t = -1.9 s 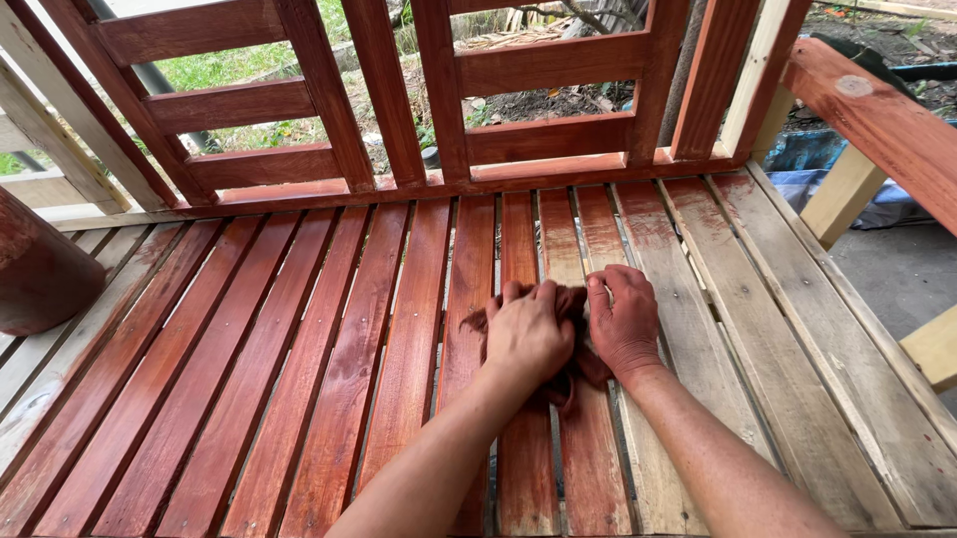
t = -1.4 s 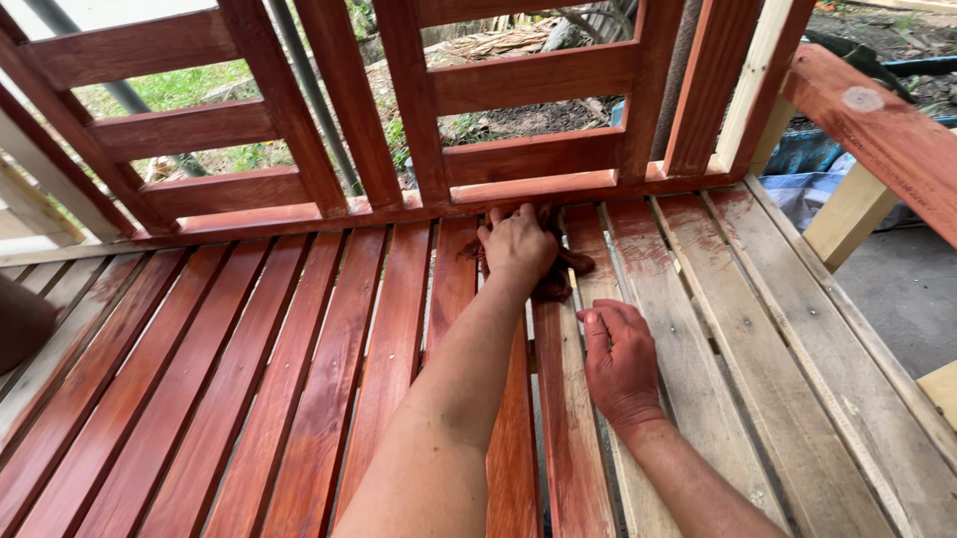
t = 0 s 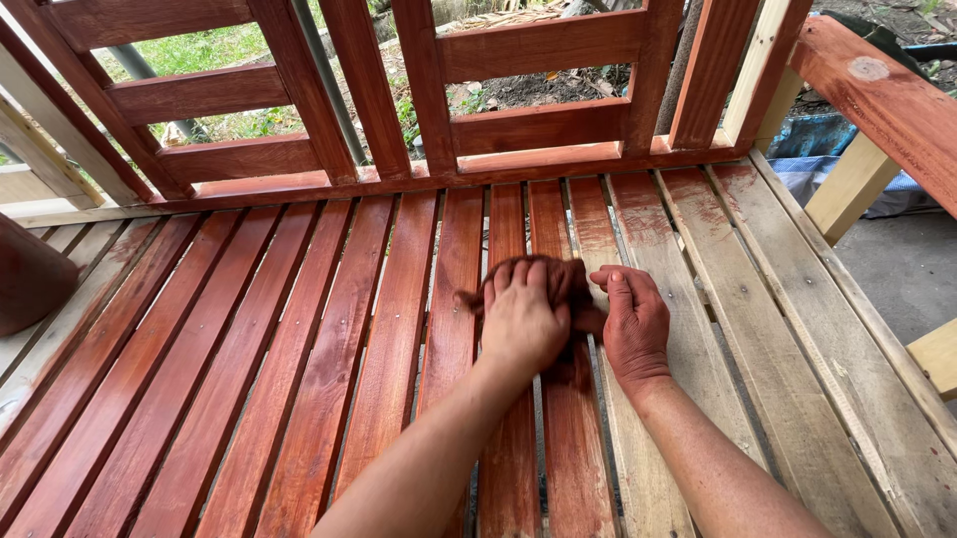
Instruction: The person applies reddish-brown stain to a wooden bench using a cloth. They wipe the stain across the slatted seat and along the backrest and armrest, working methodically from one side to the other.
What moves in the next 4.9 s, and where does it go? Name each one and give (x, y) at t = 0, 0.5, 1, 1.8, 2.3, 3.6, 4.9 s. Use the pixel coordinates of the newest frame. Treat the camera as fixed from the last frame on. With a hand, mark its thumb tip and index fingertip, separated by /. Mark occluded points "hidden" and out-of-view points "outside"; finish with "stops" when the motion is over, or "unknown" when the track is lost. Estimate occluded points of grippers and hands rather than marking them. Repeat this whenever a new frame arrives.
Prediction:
reddish-brown stained cloth: (541, 306) (551, 212) (551, 282) (588, 275) (590, 217) (620, 346) (640, 482)
left hand: (562, 304)/(538, 263) (552, 203)/(540, 169) (563, 297)/(558, 257) (615, 261)/(592, 239) (591, 197)/(579, 182) (629, 332)/(611, 307) (636, 468)/(635, 432)
right hand: (618, 272)/(595, 278) (616, 276)/(596, 278) (642, 268)/(621, 264) (662, 266)/(633, 259) (654, 276)/(624, 267) (705, 294)/(686, 295) (693, 298)/(680, 306)

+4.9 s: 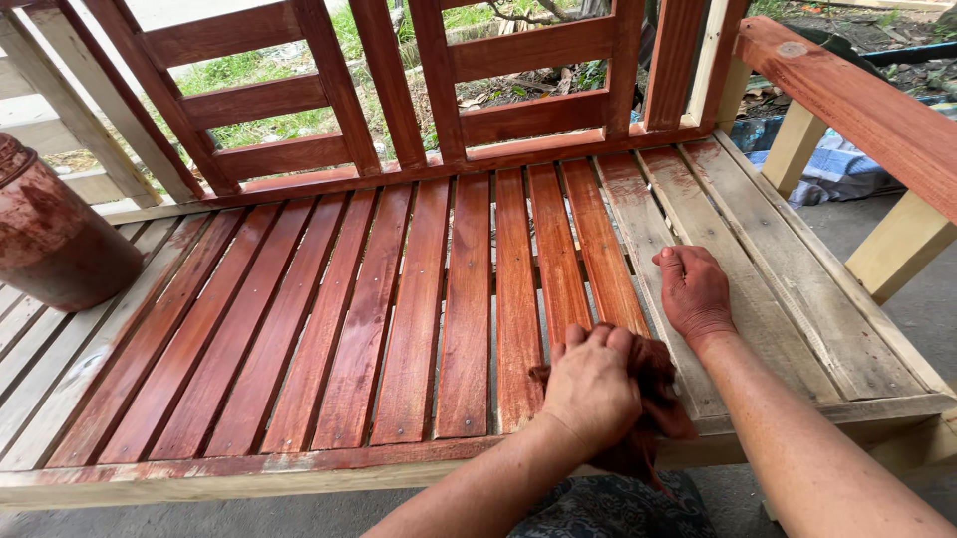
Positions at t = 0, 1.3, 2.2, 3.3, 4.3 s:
reddish-brown stained cloth: (628, 392) (623, 394) (591, 237) (595, 356) (526, 224)
left hand: (624, 378)/(622, 353) (640, 411)/(629, 370) (612, 223)/(605, 194) (593, 362)/(588, 318) (552, 222)/(534, 200)
right hand: (667, 250)/(659, 262) (672, 261)/(663, 275) (680, 263)/(670, 277) (634, 258)/(641, 266) (632, 284)/(637, 276)

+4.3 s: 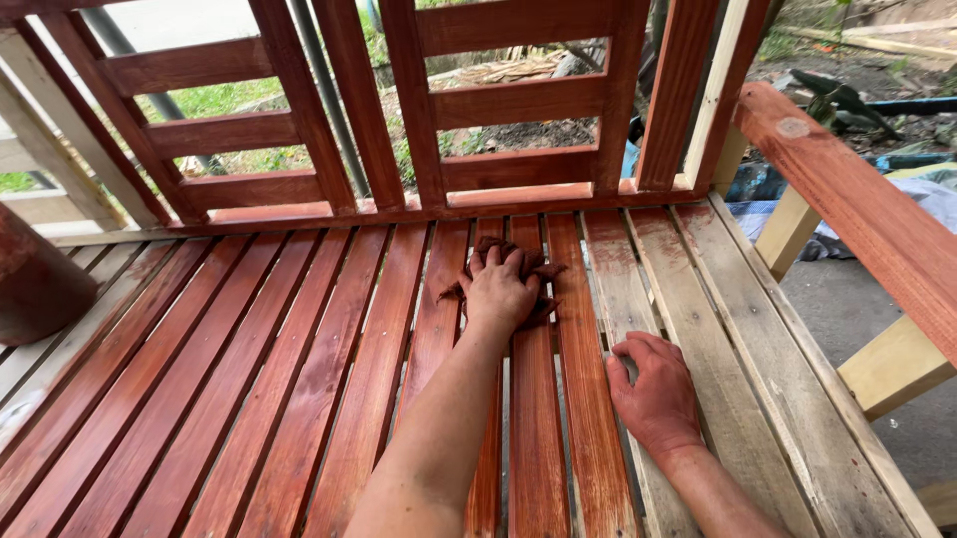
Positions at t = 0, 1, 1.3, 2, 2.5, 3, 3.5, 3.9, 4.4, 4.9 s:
reddish-brown stained cloth: (508, 279) (507, 425) (499, 502) (503, 462) (545, 430) (554, 486) (534, 383) (547, 457) (544, 401) (550, 403)
left hand: (536, 281)/(519, 254) (541, 471)/(528, 413) outside/(524, 498) (516, 503)/(520, 458) (565, 459)/(572, 427) (571, 535)/(581, 508) (579, 388)/(572, 365) (570, 512)/(590, 486) (565, 429)/(585, 416) (568, 434)/(587, 421)
right hand: (613, 360)/(619, 350) (611, 349)/(621, 334) (611, 344)/(621, 332) stops

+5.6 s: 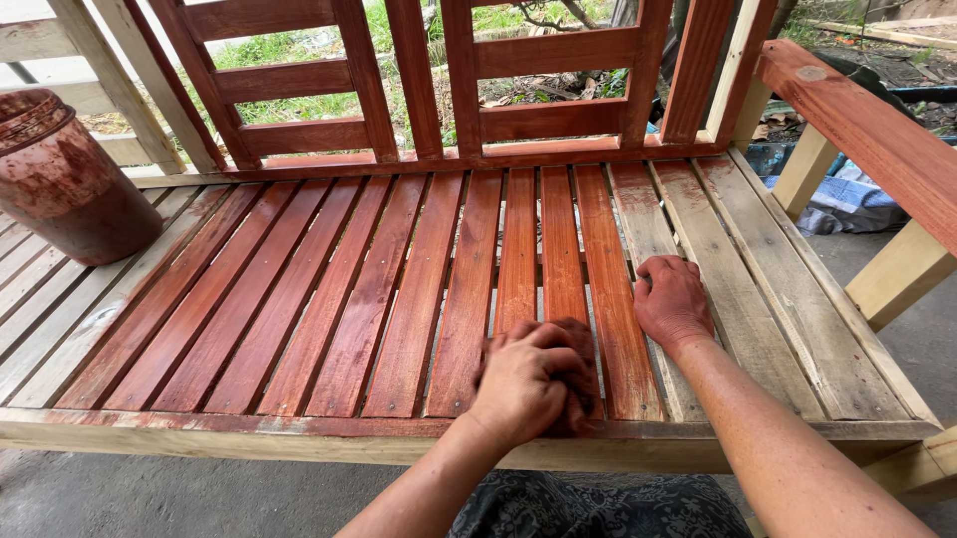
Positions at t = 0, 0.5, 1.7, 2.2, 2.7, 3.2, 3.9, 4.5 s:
reddish-brown stained cloth: (553, 371) (511, 304) (521, 366) (511, 334) (480, 300) (455, 289) (460, 352) (462, 323)
left hand: (556, 389)/(578, 383) (535, 304)/(549, 302) (538, 399)/(547, 390) (529, 347)/(549, 340) (519, 307)/(516, 303) (488, 286)/(492, 276) (477, 363)/(495, 360) (487, 350)/(499, 335)

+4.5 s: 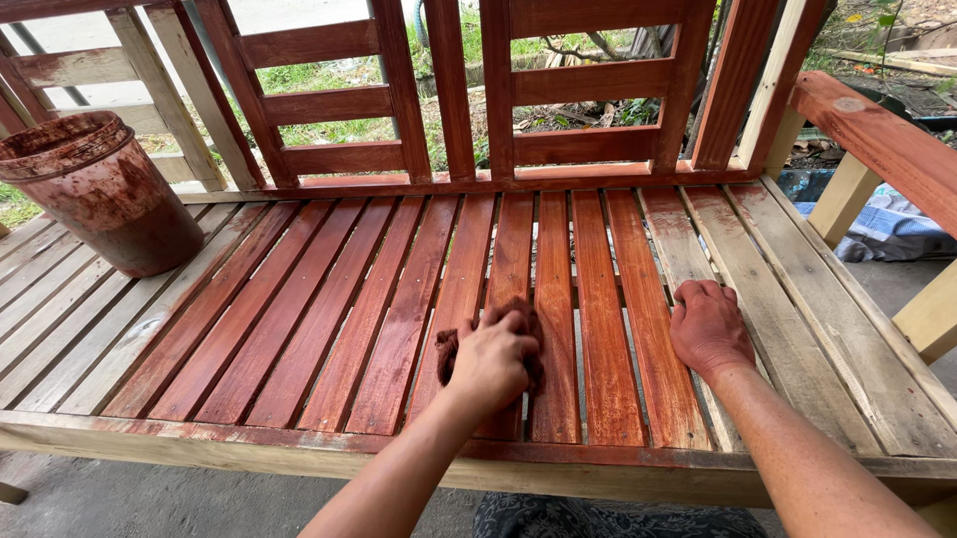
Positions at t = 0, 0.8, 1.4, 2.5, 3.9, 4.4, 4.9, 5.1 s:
reddish-brown stained cloth: (496, 344) (485, 320) (440, 334) (474, 370) (499, 282) (549, 399) (556, 270) (561, 235)
left hand: (522, 372)/(533, 357) (511, 320)/(518, 316) (463, 339)/(475, 341) (500, 411)/(506, 362) (540, 297)/(527, 279) (597, 424)/(577, 364) (592, 287)/(582, 258) (588, 241)/(576, 221)

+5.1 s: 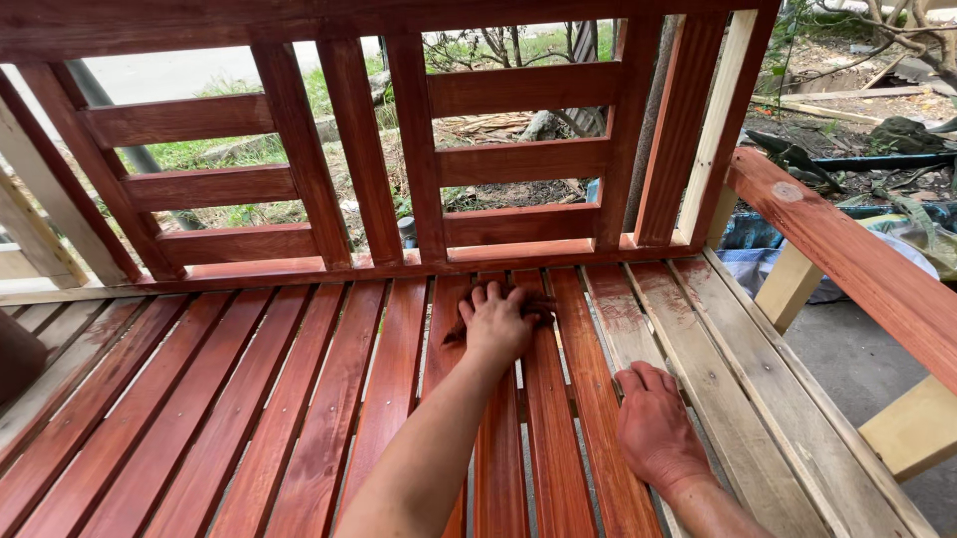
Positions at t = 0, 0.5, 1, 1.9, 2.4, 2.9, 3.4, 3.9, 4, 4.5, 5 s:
reddish-brown stained cloth: (505, 312) (502, 303) (557, 489) (588, 389) (569, 289) (572, 371) (551, 321) (568, 338) (572, 348) (563, 314) (576, 352)
left hand: (534, 320)/(520, 296) (531, 311)/(523, 288) outside/(601, 498) (630, 408)/(629, 372) (599, 291)/(593, 269) (645, 393)/(581, 355) (598, 295)/(575, 275) (624, 334)/(573, 318) (629, 342)/(577, 320) (603, 287)/(580, 292) (627, 336)/(592, 332)
right hand: (628, 400)/(623, 375) (624, 393)/(622, 376) (646, 371)/(635, 364) (678, 350)/(672, 349) (666, 367)/(667, 367) (662, 364)/(663, 364) (662, 369)/(664, 368) (659, 372)/(661, 370) (657, 372)/(660, 370) (659, 374)/(661, 373) (668, 360)/(669, 360)

